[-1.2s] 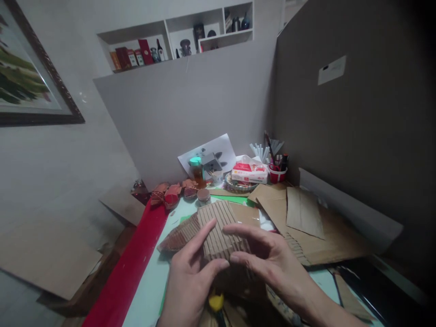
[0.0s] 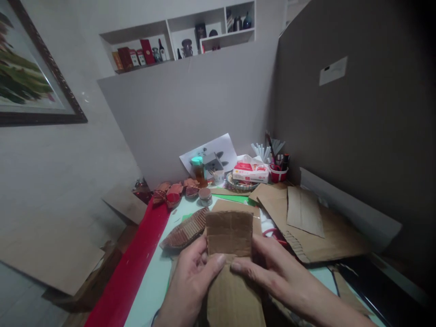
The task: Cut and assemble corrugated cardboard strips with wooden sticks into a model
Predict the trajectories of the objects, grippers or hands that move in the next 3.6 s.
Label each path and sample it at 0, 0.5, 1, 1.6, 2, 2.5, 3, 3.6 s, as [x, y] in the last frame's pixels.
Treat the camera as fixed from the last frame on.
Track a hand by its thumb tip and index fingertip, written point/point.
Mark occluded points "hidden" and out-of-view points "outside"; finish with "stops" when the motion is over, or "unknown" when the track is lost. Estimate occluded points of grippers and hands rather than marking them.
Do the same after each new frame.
corrugated cardboard strip: [230, 259] [226, 276] [234, 287] [225, 274] [228, 280] [216, 258] [198, 237] [166, 227]
red-handled scissors: [272, 234] [272, 234] [272, 234] [272, 234] [272, 234] [274, 240] [274, 244] [263, 226]
left hand: [230, 250]/[231, 234] [222, 252]/[219, 249] [210, 248]/[224, 252] [219, 244]/[216, 235] [225, 251]/[226, 272] [217, 250]/[214, 270] [209, 244]/[199, 240] [174, 226]/[171, 227]
right hand: [231, 260]/[223, 244] [240, 256]/[220, 252] [249, 260]/[227, 268] [235, 254]/[222, 251] [227, 262]/[222, 257] [244, 226]/[233, 227] [296, 263]/[288, 271] [268, 245]/[262, 235]

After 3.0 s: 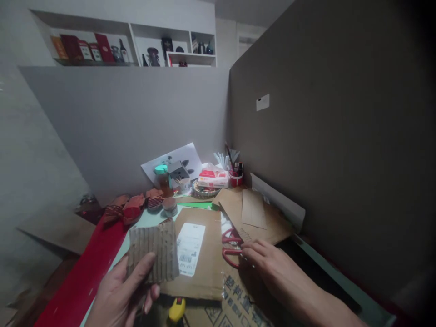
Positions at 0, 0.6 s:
corrugated cardboard strip: [154, 253] [115, 249]
red-handled scissors: [232, 243] [223, 228]
left hand: [163, 257]/[156, 256] [124, 245]/[123, 247]
right hand: [247, 257]/[242, 266] [228, 245]/[222, 238]

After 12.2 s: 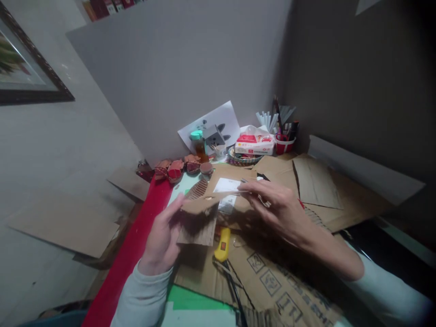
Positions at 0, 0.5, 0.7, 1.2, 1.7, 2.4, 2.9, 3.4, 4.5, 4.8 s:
corrugated cardboard strip: [199, 227] [193, 219] [199, 229] [196, 245] [204, 231] [215, 212] [201, 213] hidden hidden hidden
cardboard panel with stick crosses: [218, 198] [216, 195] [215, 201] [223, 223] [227, 231] [228, 228] [243, 217] [229, 222] [236, 217] [238, 214]
left hand: [186, 194]/[200, 197] [185, 193]/[193, 199] [194, 199]/[196, 197] [210, 212]/[217, 203] [216, 215]/[222, 206] [218, 226]/[218, 223] [211, 211]/[194, 186] unknown
right hand: [248, 194]/[236, 190] [232, 202]/[249, 217] [229, 206]/[241, 219] [233, 209]/[234, 212] [232, 226]/[220, 221] [254, 224]/[218, 219] [276, 208]/[237, 195] [266, 216]/[230, 203] [252, 216]/[222, 190] [272, 214]/[230, 202]

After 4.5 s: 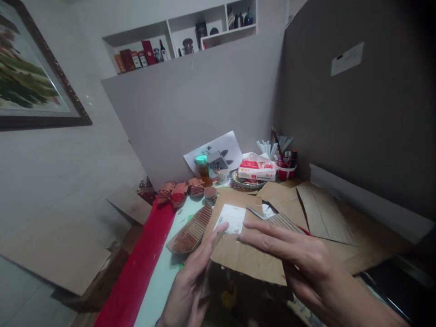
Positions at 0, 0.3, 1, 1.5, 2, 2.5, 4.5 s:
corrugated cardboard strip: hidden hidden [213, 252] [225, 262] [237, 273] [231, 263] hidden
cardboard panel with stick crosses: [249, 259] [250, 255] [247, 283] [248, 269] [253, 248] [254, 255] [239, 275]
left hand: [210, 240]/[221, 224] [223, 249]/[221, 227] [223, 253]/[224, 233] [215, 257]/[227, 231] [239, 267]/[217, 227] [247, 265]/[220, 229] unknown
right hand: [263, 255]/[230, 224] [283, 254]/[240, 238] [283, 268]/[236, 255] [285, 263]/[236, 246] [266, 241]/[240, 232] [263, 235]/[241, 227] [249, 269]/[228, 251]

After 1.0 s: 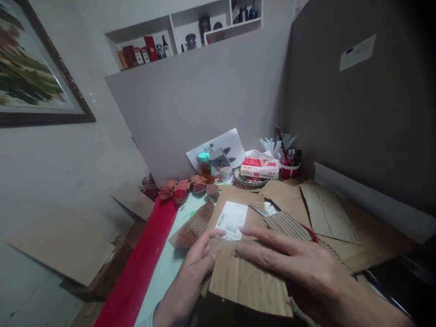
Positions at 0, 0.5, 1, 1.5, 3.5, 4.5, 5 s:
corrugated cardboard strip: [215, 247] [226, 257] [239, 267] [233, 258] hidden [201, 249] [207, 258]
cardboard panel with stick crosses: [249, 277] [249, 264] [254, 243] [256, 251] [241, 268] [241, 249] [243, 251]
left hand: [224, 248]/[225, 229] [217, 252]/[229, 227] [240, 262]/[219, 223] [248, 260]/[222, 225] unknown
right hand: [284, 264]/[237, 250] [287, 259]/[238, 241] [267, 238]/[241, 228] [265, 231]/[243, 223] [251, 264]/[231, 245] [236, 230]/[228, 229] [237, 229]/[235, 239]

